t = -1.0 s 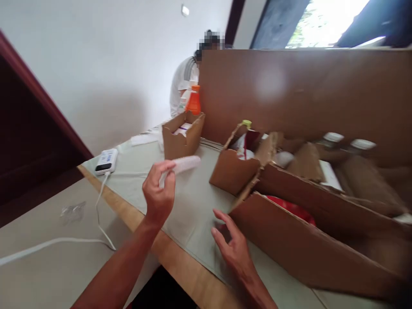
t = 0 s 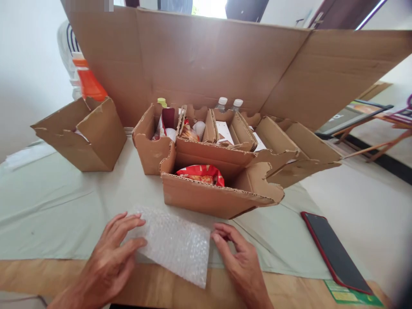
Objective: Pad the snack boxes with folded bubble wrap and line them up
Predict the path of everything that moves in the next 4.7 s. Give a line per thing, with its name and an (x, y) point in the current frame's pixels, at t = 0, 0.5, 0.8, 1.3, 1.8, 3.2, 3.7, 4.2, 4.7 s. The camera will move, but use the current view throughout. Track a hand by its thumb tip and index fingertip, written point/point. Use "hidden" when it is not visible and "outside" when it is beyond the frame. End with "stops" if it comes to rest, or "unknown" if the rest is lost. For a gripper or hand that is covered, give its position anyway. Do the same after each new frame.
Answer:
clear bubble wrap sheet: (175, 244) (181, 236) (181, 236) (181, 236) (165, 244) (158, 222) (162, 221) stops
cardboard box with red snack bags: (216, 180) (216, 182) (233, 188) (240, 180) stops
left hand: (125, 245)/(143, 244) (168, 211)/(168, 190) (180, 215)/(180, 192) (139, 206)/(142, 195) (130, 228)/(132, 229) (147, 254)/(154, 238) (145, 239)/(151, 220) (148, 253)/(151, 232) (147, 234)/(153, 221)
right hand: (216, 235)/(213, 230) (243, 216)/(244, 212) (256, 226)/(261, 237) (249, 251)/(242, 241) (193, 239)/(193, 239) (171, 250)/(164, 227) (185, 238)/(185, 220) (174, 240)/(164, 239) (171, 239)/(165, 235)

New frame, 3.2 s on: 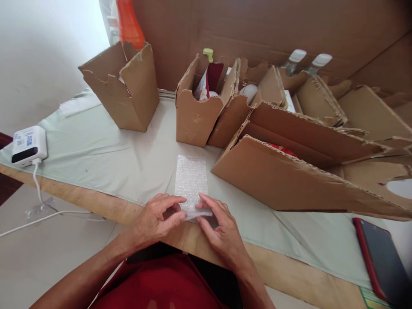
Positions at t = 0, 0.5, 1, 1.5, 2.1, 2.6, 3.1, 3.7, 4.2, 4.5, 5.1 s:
clear bubble wrap sheet: (191, 188) (194, 189) (192, 188) (194, 186) (191, 187) (198, 214) (248, 197) (324, 173) (325, 175) (315, 190) (259, 171)
cardboard box with red snack bags: (303, 167) (303, 167) (303, 167) (303, 167) (303, 167) (303, 167) (303, 167) (298, 169) (282, 171) (281, 189) (233, 176)
left hand: (180, 212)/(186, 201) (177, 199)/(184, 185) (180, 211)/(185, 195) (179, 196)/(185, 186) (178, 190)/(179, 179) (189, 209)/(191, 187) (246, 172)/(292, 143) (256, 169)/(294, 161) (238, 171)/(233, 143) (220, 201)/(216, 175) (177, 201)/(166, 175)
right hand: (202, 215)/(197, 194) (217, 208)/(221, 193) (205, 207)/(195, 204) (202, 206)/(197, 201) (203, 198)/(195, 194) (210, 223)/(205, 212) unknown

